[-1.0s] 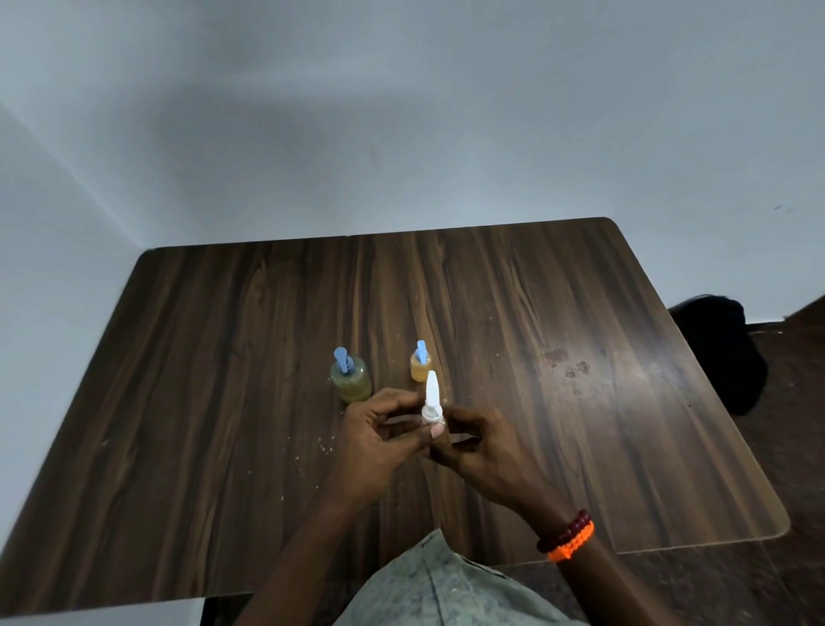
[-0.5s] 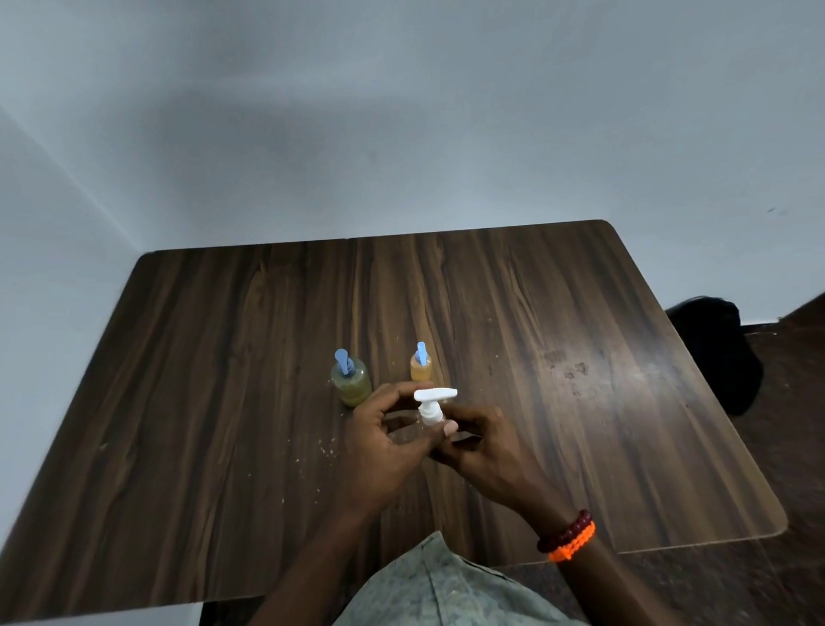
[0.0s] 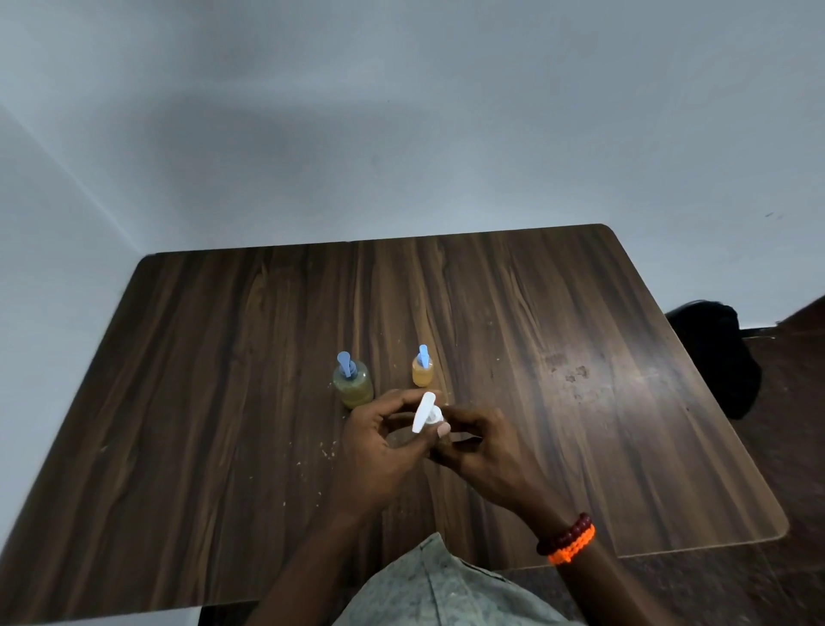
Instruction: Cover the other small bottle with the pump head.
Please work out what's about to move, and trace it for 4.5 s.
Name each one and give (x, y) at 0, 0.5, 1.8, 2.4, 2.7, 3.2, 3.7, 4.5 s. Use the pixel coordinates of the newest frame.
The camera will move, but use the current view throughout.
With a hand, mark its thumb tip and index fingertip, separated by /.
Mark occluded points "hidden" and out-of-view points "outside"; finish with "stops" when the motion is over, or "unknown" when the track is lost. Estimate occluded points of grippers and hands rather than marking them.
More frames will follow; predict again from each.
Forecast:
white pump head: (428, 412) (427, 404) (439, 415) (440, 408) (447, 408) (453, 410) (496, 389) (488, 355)
small clear bottle: (434, 432) (432, 433) (441, 437) (444, 435) (447, 436) (452, 436) (494, 410) (483, 365)
left hand: (441, 427)/(435, 394) (447, 426)/(413, 362) (455, 428)/(424, 372) (463, 421)/(444, 404) (464, 424)/(456, 407) (463, 433)/(463, 415) (514, 403)/(499, 385) (490, 356)/(483, 359)
right hand: (428, 436)/(419, 410) (427, 438)/(418, 411) (436, 443)/(427, 419) (437, 438)/(431, 409) (440, 442)/(431, 410) (446, 451)/(439, 435) (483, 423)/(493, 397) (499, 374)/(490, 368)

